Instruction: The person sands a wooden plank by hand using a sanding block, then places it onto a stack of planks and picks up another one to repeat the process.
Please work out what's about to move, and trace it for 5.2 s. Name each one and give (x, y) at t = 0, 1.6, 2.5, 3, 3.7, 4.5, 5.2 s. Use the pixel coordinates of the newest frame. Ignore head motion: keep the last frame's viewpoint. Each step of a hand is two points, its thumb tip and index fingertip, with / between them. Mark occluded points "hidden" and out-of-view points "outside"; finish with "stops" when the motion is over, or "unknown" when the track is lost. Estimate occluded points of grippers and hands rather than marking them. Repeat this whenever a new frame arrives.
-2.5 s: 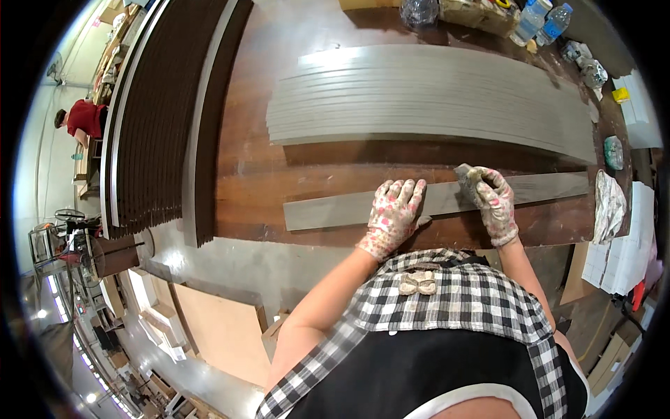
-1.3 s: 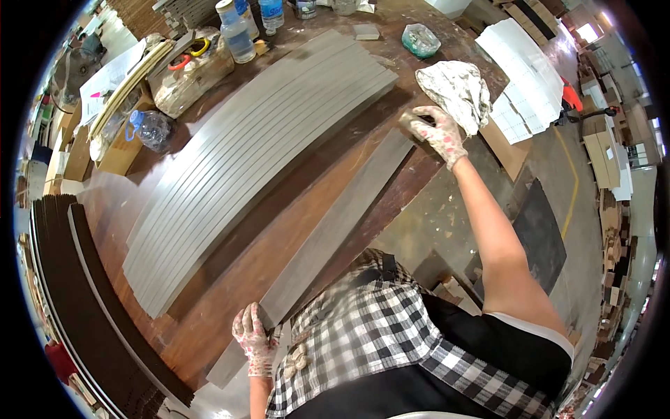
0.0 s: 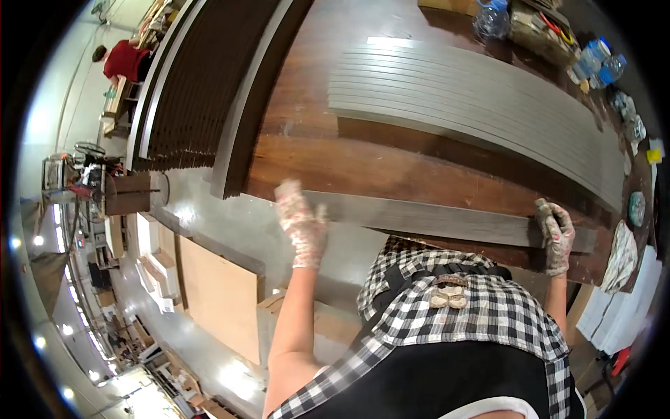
small sanding block: (542, 213) (495, 149) (505, 168) (514, 178) (344, 162) (391, 211) (358, 140)
long gray wooden plank: (440, 221) (263, 33) (373, 20) stops
long gray wooden plank: (492, 137) (492, 137) (482, 142) (481, 182) (452, 189) (403, 180) (480, 200)
left hand: (330, 207)/(308, 183) (259, 102)/(241, 96) (430, 161)/(432, 128) (464, 194)/(465, 157) (475, 209)/(478, 199) (475, 223)/(483, 210) (467, 228)/(472, 207)
right hand: (545, 216)/(545, 204) (515, 165)/(509, 144) (523, 188)/(515, 161) (521, 186)/(521, 170) (347, 170)/(340, 161) (400, 218)/(391, 215) (367, 149)/(363, 129)

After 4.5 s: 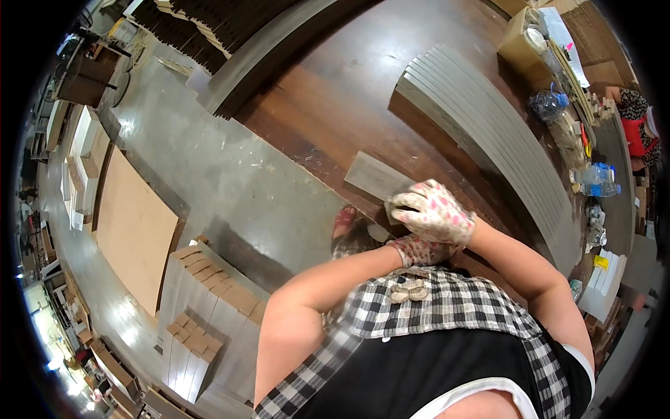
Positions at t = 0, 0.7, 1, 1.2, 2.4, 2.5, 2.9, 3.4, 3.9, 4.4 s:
small sanding block: (396, 209) (405, 126) (510, 233) (508, 303) (517, 313) (523, 311) (530, 320) (511, 320) (512, 322) (511, 310)
long gray wooden plank: (382, 180) (463, 231) (482, 240) (479, 254) (475, 256) (477, 255) (468, 271) (459, 269) (467, 265) (467, 259)
left hand: (448, 249)/(455, 240) (442, 251)/(452, 233) (456, 236)/(475, 222) (410, 237)/(438, 220) (396, 233)/(435, 218) (397, 231)/(440, 213) (405, 235)/(431, 236) (401, 237)/(424, 231) (408, 251)/(443, 238) (421, 249)/(448, 236)
right hand: (402, 219)/(395, 213) (409, 139)/(413, 119) (511, 239)/(517, 230) (510, 307)/(516, 303) (515, 313)/(520, 309) (521, 314)/(526, 310) (528, 320)/(533, 319) (510, 318)/(516, 316) (508, 324)/(517, 324) (506, 311)/(515, 314)

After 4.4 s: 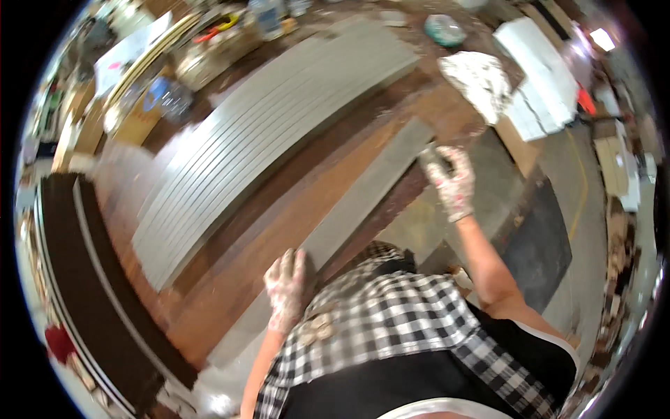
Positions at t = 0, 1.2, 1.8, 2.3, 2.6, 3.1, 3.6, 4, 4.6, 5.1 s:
small sanding block: (431, 160) (243, 198) (253, 202) (273, 196) (294, 187) (288, 187) (281, 227) (365, 116) (416, 117) (419, 116)
long gray wooden plank: (327, 239) (100, 270) (104, 275) (105, 293) stops
long gray wooden plank: hidden (241, 193) (241, 193) (241, 193) (248, 208) (271, 215) (298, 245) (313, 228) (321, 234) (331, 224)
left hand: (312, 275)/(301, 250) (134, 306)/(112, 305) (120, 287)/(111, 287) (212, 240)/(184, 223) (264, 250)/(238, 233) (289, 224)/(256, 202) (283, 290)/(251, 271) (261, 305)/(234, 272) (282, 310)/(263, 291) (284, 301)/(263, 278)
right hand: (431, 168)/(439, 155) (266, 210)/(251, 187) (268, 214)/(255, 194) (290, 205)/(279, 186) (306, 191)/(295, 174) (299, 186)/(290, 170) (292, 228)/(284, 213) (372, 124)/(369, 112) (419, 125)/(421, 112) (423, 122)/(425, 108)

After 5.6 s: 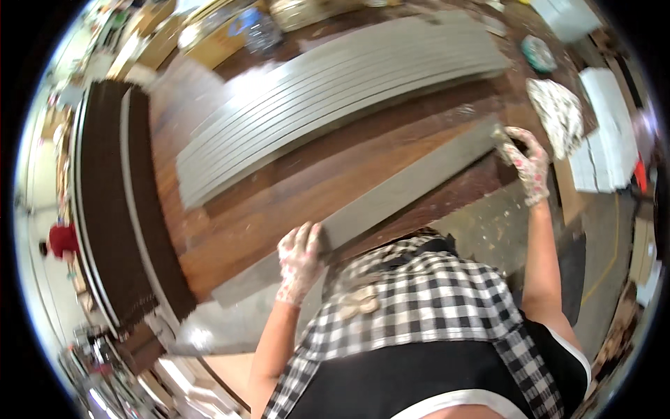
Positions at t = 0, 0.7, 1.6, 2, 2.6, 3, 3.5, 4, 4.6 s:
small sanding block: (501, 142) (471, 88) (408, 98) (405, 106) (417, 124) (397, 151) (245, 275) (264, 248) (289, 212)
long gray wooden plank: (356, 217) (210, 200) (126, 221) (123, 243) (139, 274) stops
long gray wooden plank: hidden hidden (311, 145) (311, 145) (355, 151) (363, 177) (377, 177) (357, 199) (371, 185)
left hand: (319, 256)/(315, 227) (235, 266)/(194, 250) (148, 213)/(136, 217) (144, 208)/(131, 207) (332, 209)/(315, 181) (367, 198)/(339, 167) (386, 195)/(373, 167) (385, 187)/(384, 169) (383, 201)/(371, 184)
right hand: (505, 147)/(506, 132) (498, 104)/(487, 74) (420, 102)/(413, 80) (419, 111)/(412, 89) (430, 130)/(425, 109) (407, 157)/(400, 138) (259, 273)/(247, 272) (255, 273)/(250, 271) (300, 211)/(285, 206)

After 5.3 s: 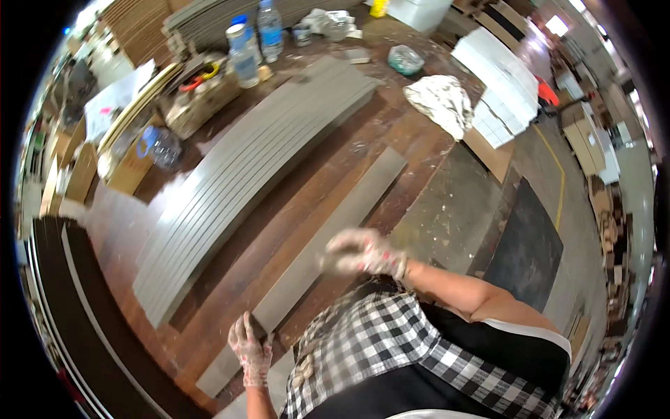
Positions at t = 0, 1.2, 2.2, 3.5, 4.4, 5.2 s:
small sanding block: (333, 261) (408, 161) (373, 216) (233, 320) (267, 314) (329, 227)
long gray wooden plank: (306, 267) (311, 254) (303, 252) (104, 361) (136, 375) (101, 340)
left hand: (272, 334)/(246, 313) (266, 337)/(233, 321) (264, 336)/(235, 313) (131, 383)/(120, 387) (126, 363)/(118, 365) (247, 263)/(223, 247)
right hand: (341, 260)/(333, 246) (409, 167)/(405, 155) (369, 225)/(372, 207) (255, 334)/(240, 317) (281, 318)/(263, 304) (339, 234)/(332, 217)

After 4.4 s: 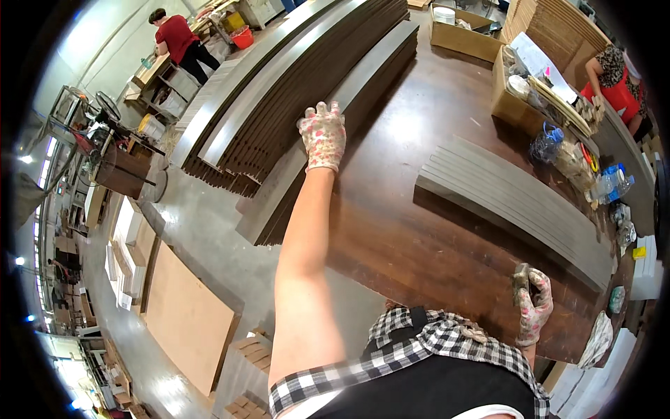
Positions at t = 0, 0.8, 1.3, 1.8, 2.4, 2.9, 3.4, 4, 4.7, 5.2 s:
small sanding block: (520, 281) (550, 295) (551, 300) (544, 299) (532, 309) (544, 284) (600, 283) (580, 288) (566, 300) (562, 282)
long gray wooden plank: (319, 131) (352, 86) stops
long gray wooden plank: hidden (510, 223) (500, 254) stops
long gray wooden plank: hidden (537, 225) (536, 243) (530, 234) (522, 240) (529, 262) (537, 275) (523, 265) (532, 270) (531, 267)
left hand: (342, 119)/(331, 108) (500, 243)/(515, 222) (503, 262)/(514, 241) (513, 247)/(520, 226) (514, 250)/(518, 228) (485, 274)/(502, 245) (483, 275)/(502, 247) (475, 264)/(501, 240) (482, 273)/(505, 246) (482, 270)/(502, 241)
right hand: (521, 292)/(531, 277) (548, 303)/(556, 293) (551, 306)/(558, 296) (546, 305)/(551, 293) (531, 315)/(539, 305) (539, 291)/(549, 282) (598, 284)/(600, 282) (580, 293)/(586, 287) (562, 303)/(570, 298) (557, 288)/(564, 281)

